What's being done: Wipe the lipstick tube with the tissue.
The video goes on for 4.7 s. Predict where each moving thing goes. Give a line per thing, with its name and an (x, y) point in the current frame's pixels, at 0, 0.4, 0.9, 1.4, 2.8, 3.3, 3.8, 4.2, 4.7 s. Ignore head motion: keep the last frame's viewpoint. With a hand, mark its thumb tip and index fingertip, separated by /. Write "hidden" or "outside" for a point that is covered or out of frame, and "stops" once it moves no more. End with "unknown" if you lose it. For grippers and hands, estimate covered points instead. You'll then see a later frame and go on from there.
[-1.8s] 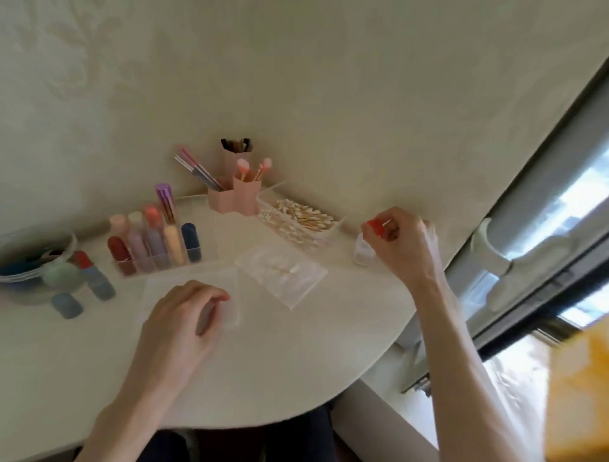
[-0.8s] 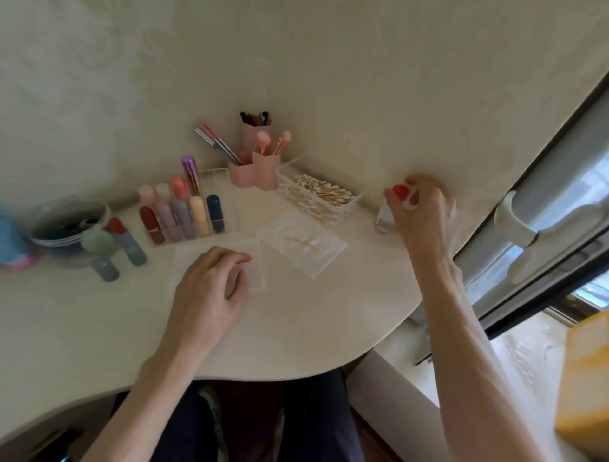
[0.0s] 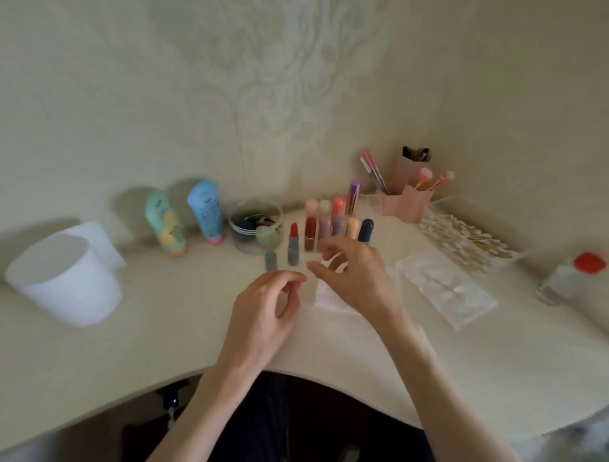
red lipstick in grey-blue tube: (293, 246) (293, 246) (293, 246) (283, 261) (299, 256) (295, 254) (308, 260) (311, 262) (306, 260)
white tissue: (333, 293) (333, 293) (333, 293) (333, 293) (331, 280) (342, 289) (340, 274) (339, 299) (344, 285)
left hand: (296, 293)/(304, 282) (270, 287)/(280, 279) (272, 285)/(279, 271) (281, 276)/(285, 263) (296, 269)/(305, 272) (294, 267)/(301, 267) (303, 273)/(313, 273) (304, 276)/(313, 277) (300, 272)/(308, 275)
right hand: (310, 263)/(316, 246) (295, 259)/(308, 247) (289, 258)/(302, 246) (284, 280)/(290, 272) (337, 272)/(327, 264) (343, 271)/(340, 262) (333, 266)/(333, 262) (330, 279)/(313, 279) (357, 270)/(343, 277)

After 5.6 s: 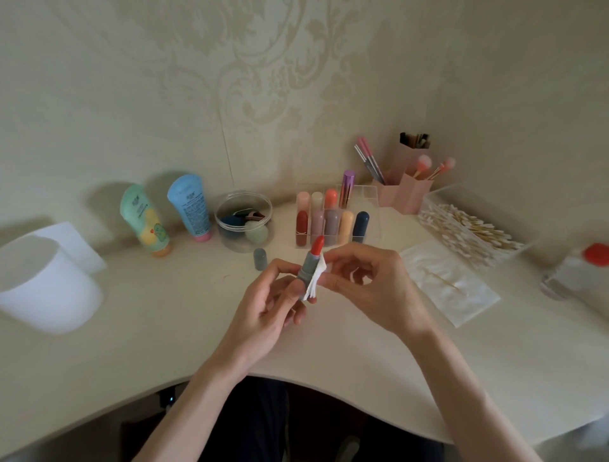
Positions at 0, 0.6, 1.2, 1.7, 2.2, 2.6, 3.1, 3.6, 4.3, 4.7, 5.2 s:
red lipstick in grey-blue tube: (310, 265) (317, 269) (323, 263) (328, 264) (331, 261) (336, 259) (327, 263) (323, 263) (335, 260) (335, 262) (333, 264)
white tissue: (316, 278) (308, 273) (305, 256) (296, 259) (307, 255) (305, 251) (304, 254) (303, 250) (309, 247) (305, 246) (306, 254)
left hand: (303, 281)/(307, 283) (302, 282)/(314, 287) (312, 288)/(301, 287) (302, 285)/(308, 292) (319, 300)/(311, 277) (313, 284)/(319, 268) (306, 280)/(327, 277) (311, 284)/(312, 276) (319, 293)/(317, 269) (310, 286)/(319, 274) (319, 298)/(314, 279)
right hand: (319, 278)/(325, 268) (318, 276)/(312, 282) (318, 271)/(317, 267) (322, 269)/(313, 278) (324, 268)/(321, 266) (328, 266)/(324, 265) (323, 274)/(323, 264) (323, 269)/(320, 264) (327, 264)/(324, 261) (326, 269)/(322, 266) (323, 271)/(320, 269)

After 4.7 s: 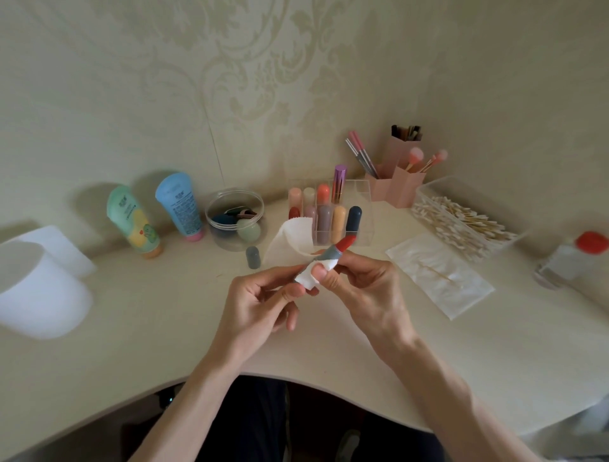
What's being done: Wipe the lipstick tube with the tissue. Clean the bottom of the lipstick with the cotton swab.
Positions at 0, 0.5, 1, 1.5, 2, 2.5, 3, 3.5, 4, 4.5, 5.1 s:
red lipstick in grey-blue tube: (327, 258) (325, 260) (314, 267) (310, 270) (308, 260) (315, 238) stops
grey-blue lipstick cap: (253, 257) (253, 257) (253, 257) (253, 257) (253, 257) (253, 257) (253, 257) (253, 257) (253, 257) (282, 268) (280, 265)
white tissue: (297, 243) (298, 250) (298, 261) (293, 260) (348, 262) (371, 260) (358, 268) (344, 278) (333, 311) (331, 309) (301, 298)
left hand: (303, 282)/(312, 270) (312, 295)/(307, 275) (305, 291)/(316, 303) (306, 291)/(324, 288) (312, 285)/(311, 273) (323, 249)/(315, 246) (325, 250)/(313, 258) (314, 259)/(305, 251) (260, 261)/(251, 236) (283, 274)/(283, 259) (279, 271)/(282, 260)
right hand: (319, 265)/(314, 262) (316, 268)/(313, 265) (319, 274)/(314, 275) (325, 269)/(320, 270) (362, 248)/(360, 258) (396, 241)/(387, 249) (379, 248)/(375, 255) (355, 254)/(359, 260) (321, 271)/(324, 296) (319, 277)/(322, 276) (298, 294)/(295, 266)

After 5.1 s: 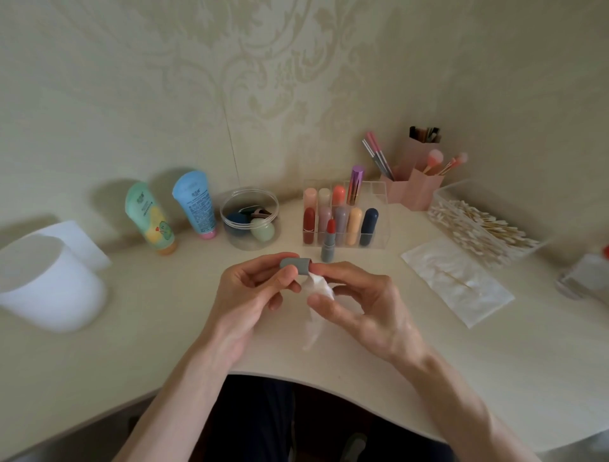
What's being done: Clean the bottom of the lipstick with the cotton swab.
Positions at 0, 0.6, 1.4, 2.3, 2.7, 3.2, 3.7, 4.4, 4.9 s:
grey-blue lipstick cap: (296, 266) (299, 271) (309, 275) (309, 276) (308, 279) (308, 279) (306, 277) (300, 271) (300, 269)
white tissue: (317, 300) (325, 305) (339, 301) (339, 302) (340, 302) (339, 306) (333, 310) (363, 296) (359, 298)
left hand: (294, 273)/(297, 261) (302, 282)/(301, 269) (301, 272)/(310, 275) (300, 274)/(309, 280) (301, 276)/(311, 282) (299, 276)/(310, 280) (306, 282)/(307, 268) (299, 283)/(295, 268) (297, 279)/(296, 262)
right hand: (314, 297)/(311, 267) (316, 286)/(314, 273) (324, 284)/(321, 274) (322, 286)/(318, 277) (322, 289)/(320, 279) (322, 289)/(319, 280) (322, 289)/(320, 281) (354, 263)/(345, 266) (351, 274)/(340, 267)

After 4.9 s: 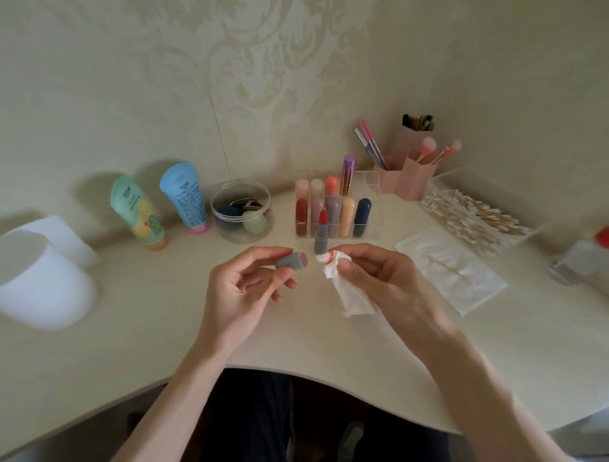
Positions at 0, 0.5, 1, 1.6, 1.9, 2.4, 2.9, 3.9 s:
grey-blue lipstick cap: (292, 261) (298, 261) (320, 268) (279, 264) (280, 264) (283, 270) (281, 274) (281, 276)
wooden cotton swab: (449, 268) (454, 268) (458, 268) (340, 250) (327, 262) (311, 264) (306, 276) (306, 279)
left hand: (289, 272)/(288, 254) (295, 271)/(296, 257) (319, 279)/(323, 263) (275, 270)/(283, 261) (275, 270)/(282, 261) (282, 274)/(291, 264) (279, 280)/(285, 268) (281, 285)/(283, 265)
right hand: (344, 265)/(333, 258) (378, 243)/(376, 242) (447, 264)/(447, 263) (340, 252)/(336, 259) (346, 256)/(329, 258) (328, 259)/(320, 258) (321, 271)/(314, 270) (320, 274)/(315, 279)

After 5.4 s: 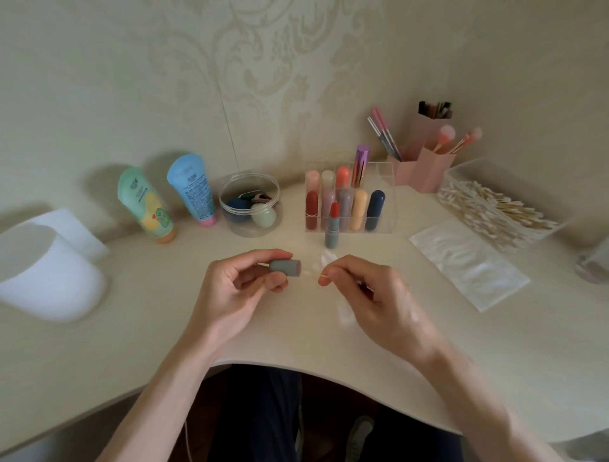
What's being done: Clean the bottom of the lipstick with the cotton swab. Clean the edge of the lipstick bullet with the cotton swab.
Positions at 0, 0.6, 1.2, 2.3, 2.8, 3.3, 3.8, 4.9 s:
red lipstick in grey-blue tube: (332, 227) (332, 227) (332, 227) (332, 227) (332, 227) (339, 236) (334, 245) (333, 246)
grey-blue lipstick cap: (285, 268) (276, 258) (284, 251) stops
white tissue: (338, 286) (338, 286) (338, 286) (396, 254) (395, 260) stops
wooden cotton swab: (323, 276) (363, 255) (366, 250) (419, 216) (411, 218) (369, 245) (348, 256) (344, 260)
left hand: (284, 275)/(286, 256) (277, 267)/(283, 249) (302, 252)/(300, 236) (371, 258)/(363, 254) (342, 237)/(325, 231) (349, 257)/(339, 257) (339, 274)/(340, 268) (337, 278)/(345, 271)
right hand: (334, 272)/(322, 284) (372, 257)/(365, 263) (373, 250)/(368, 251) (428, 224)/(422, 224) (422, 227)/(412, 227) (381, 246)/(373, 245) (359, 260)/(354, 259) (353, 266)/(347, 263)

